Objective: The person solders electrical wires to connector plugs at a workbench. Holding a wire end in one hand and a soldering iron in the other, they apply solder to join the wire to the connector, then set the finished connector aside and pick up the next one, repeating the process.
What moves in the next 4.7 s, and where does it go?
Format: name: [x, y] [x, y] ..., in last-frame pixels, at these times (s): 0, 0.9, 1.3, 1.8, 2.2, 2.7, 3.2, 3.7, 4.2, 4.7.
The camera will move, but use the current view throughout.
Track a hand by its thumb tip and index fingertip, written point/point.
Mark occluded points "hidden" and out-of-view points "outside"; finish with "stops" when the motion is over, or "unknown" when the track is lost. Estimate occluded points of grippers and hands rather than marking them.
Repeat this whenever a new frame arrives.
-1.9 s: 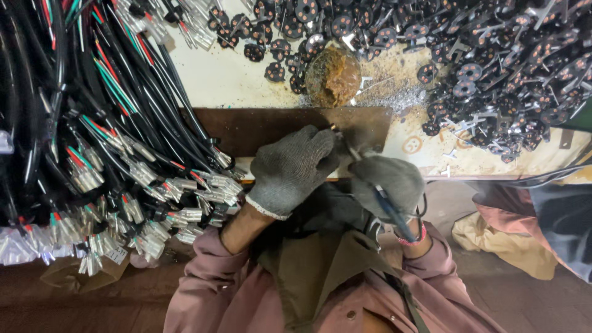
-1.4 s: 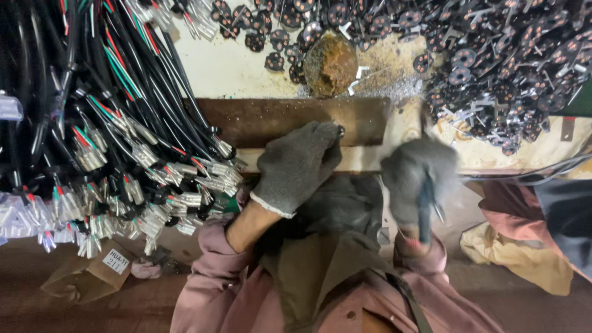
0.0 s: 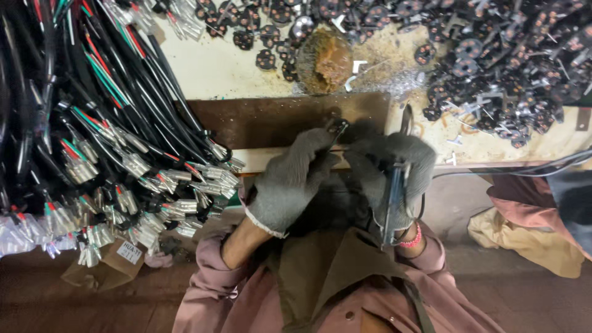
blue-handled soldering iron: [398, 176] [404, 171] [404, 172] [395, 192] [433, 158] [377, 172] [378, 169] [382, 161] [389, 182] [382, 186]
black cable with colored wires: [331, 143] [340, 159] [342, 161] [346, 154] [302, 66] [347, 163] [341, 134] [338, 128] [337, 129] hidden
round black connector with copper contacts: [338, 127] [335, 132] [337, 139] [343, 136] [271, 44] [314, 95] [347, 134] [341, 126] stops
left hand: [337, 160]/[328, 144] [327, 179]/[338, 151] [335, 168]/[336, 158] [330, 150]/[330, 145] [303, 68]/[296, 61] [337, 168]/[334, 161] [335, 144]/[330, 129] [331, 134]/[329, 122] [333, 130]/[330, 122] [338, 152]/[336, 130]
right hand: [355, 158]/[367, 153] [356, 159]/[355, 148] [351, 161]/[357, 149] [358, 162]/[368, 159] [400, 125]/[418, 120] [358, 170]/[371, 143] [347, 145]/[350, 120] [348, 135]/[349, 117] [361, 170]/[367, 161] [357, 176]/[366, 160]

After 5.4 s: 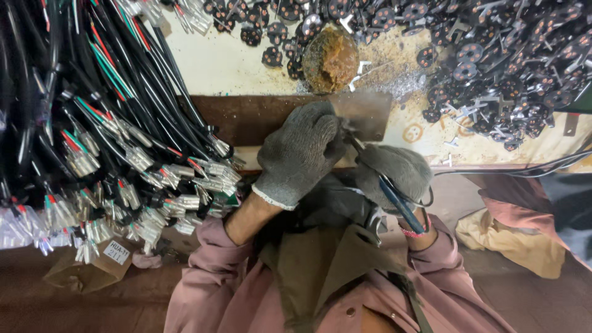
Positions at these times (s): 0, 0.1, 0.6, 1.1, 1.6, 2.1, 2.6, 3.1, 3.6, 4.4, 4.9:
blue-handled soldering iron: [383, 180] [381, 181] [380, 181] [378, 183] [437, 165] [415, 162] [354, 143] [414, 163] [440, 145] [431, 141] [373, 173]
black cable with colored wires: hidden hidden hidden hidden [313, 127] [314, 128] [349, 139] [387, 152] [428, 166] outside hidden
round black connector with copper contacts: [342, 124] [341, 125] [342, 123] [340, 123] [316, 124] [316, 124] [317, 122] [344, 129] [366, 58] outside hidden
black cable with colored wires: hidden hidden hidden hidden hidden hidden hidden hidden hidden [161, 80] [330, 158]
left hand: [337, 139]/[334, 127] [341, 145]/[334, 126] [339, 144]/[335, 127] [338, 151]/[334, 132] [314, 135]/[309, 127] [317, 134]/[313, 125] [317, 134]/[310, 129] [341, 144]/[340, 129] [346, 190]/[350, 170] [211, 139]/[194, 128] [332, 186]/[329, 169]
right hand: [355, 168]/[364, 158] [353, 171]/[360, 162] [354, 169]/[365, 155] [357, 176]/[365, 161] [404, 123]/[419, 118] [373, 135]/[401, 126] [356, 149]/[344, 128] [372, 144]/[381, 128] [388, 132]/[388, 124] [405, 121]/[402, 108] [357, 162]/[355, 147]

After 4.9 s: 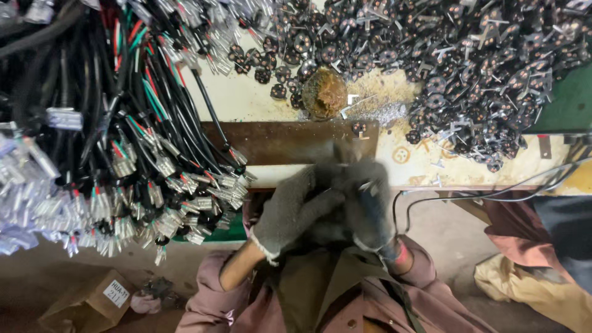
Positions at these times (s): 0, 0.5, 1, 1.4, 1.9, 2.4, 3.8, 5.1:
blue-handled soldering iron: [368, 194] [385, 180] [389, 200] [392, 210] [387, 192] [401, 193] [373, 179] [381, 209]
black cable with colored wires: [328, 180] [332, 178] [332, 182] [338, 176] [331, 191] [348, 191] [334, 158] hidden
round black connector with copper contacts: [359, 129] [359, 129] [359, 129] [359, 129] [359, 129] [359, 129] [336, 143] [338, 146]
left hand: [330, 205]/[328, 191] [328, 189]/[328, 177] [323, 186]/[324, 176] [324, 190]/[323, 173] [324, 199]/[327, 188] [341, 199]/[341, 190] [328, 159]/[324, 152] [340, 175]/[340, 160]
right hand: [353, 185]/[351, 172] [342, 185]/[346, 173] [343, 184]/[354, 173] [352, 197]/[361, 191] [344, 199]/[352, 182] [380, 184]/[384, 173] [337, 164]/[365, 152] [359, 205]/[366, 188]

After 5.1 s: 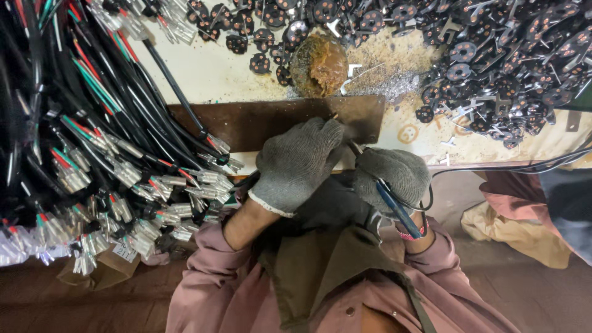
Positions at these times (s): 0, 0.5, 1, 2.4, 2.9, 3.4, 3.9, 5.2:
blue-handled soldering iron: [381, 185] [383, 188] [377, 184] [419, 168] [433, 205] [387, 168] [387, 185] [396, 171]
left hand: [337, 151]/[337, 134] [338, 152]/[337, 129] [341, 150]/[337, 133] [331, 132]/[332, 127] [334, 140]/[330, 136] [334, 141]/[329, 134] [336, 136]/[327, 132] [322, 154]/[322, 147]
right hand: [357, 180]/[366, 163] [359, 175]/[366, 160] [350, 176]/[363, 161] [373, 148]/[391, 136] [375, 162]/[397, 150] [358, 136]/[362, 140] [345, 163]/[351, 163] [375, 153]/[400, 138]

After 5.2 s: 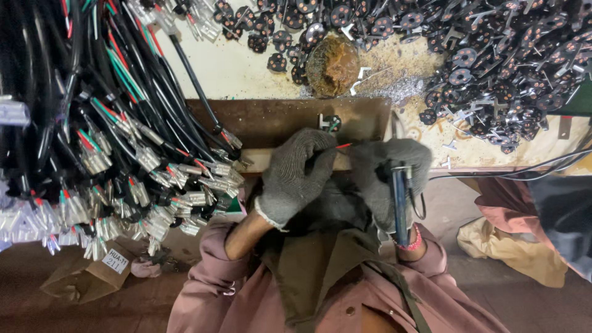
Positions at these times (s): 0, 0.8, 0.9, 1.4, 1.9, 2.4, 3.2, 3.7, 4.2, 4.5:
blue-handled soldering iron: [399, 176] [411, 161] [409, 162] [429, 154] [418, 163] [380, 168] [383, 162] [383, 187] [381, 191] [384, 185]
black cable with colored wires: [337, 148] [356, 148] [356, 142] [308, 79] [310, 101] [346, 153] [342, 135] [343, 133] hidden hidden
round black connector with copper contacts: [331, 123] [350, 133] [348, 128] [280, 55] [280, 81] [311, 105] [345, 130] stops
left hand: [330, 156]/[330, 148] [348, 153]/[348, 148] [346, 152]/[348, 147] [299, 84]/[294, 85] [313, 108]/[305, 101] [335, 155]/[336, 144] [338, 143]/[336, 128] [339, 140]/[337, 129] [344, 147]/[340, 134] [343, 144]/[340, 131]
right hand: [378, 158]/[402, 144] [363, 152]/[385, 145] [391, 150]/[409, 149] [391, 141]/[424, 142] [385, 131]/[398, 143] [352, 153]/[364, 139] [351, 148]/[353, 123] [359, 180]/[367, 166] [362, 182]/[371, 169] [361, 176]/[371, 162]

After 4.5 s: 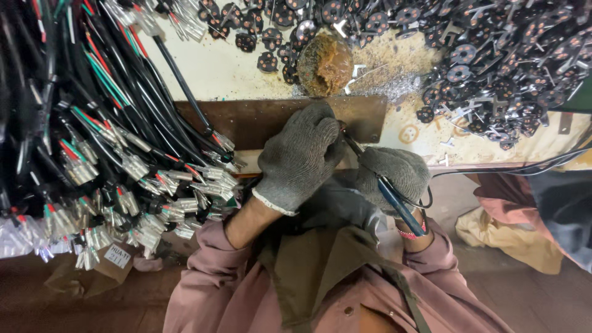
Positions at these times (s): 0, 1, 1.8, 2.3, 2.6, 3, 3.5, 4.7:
blue-handled soldering iron: [381, 182] [381, 184] [377, 189] [383, 165] [441, 167] [392, 187] [404, 160] [372, 151]
round black connector with copper contacts: [340, 126] [340, 129] [339, 128] [315, 127] [315, 126] [316, 124] [317, 126] hidden
round black connector with copper contacts: hidden hidden hidden hidden hidden [368, 118] [368, 118] [354, 111]
left hand: [339, 142]/[335, 128] [337, 154]/[333, 136] [340, 145]/[332, 138] [308, 137]/[304, 133] [312, 132]/[307, 133] [315, 129]/[305, 129] [313, 132]/[308, 130] [324, 157]/[324, 134]
right hand: [357, 173]/[368, 159] [358, 172]/[367, 160] [357, 174]/[368, 162] [348, 148]/[360, 138] [408, 132]/[427, 132] [373, 148]/[379, 141] [355, 133]/[395, 120] [345, 130]/[362, 123]

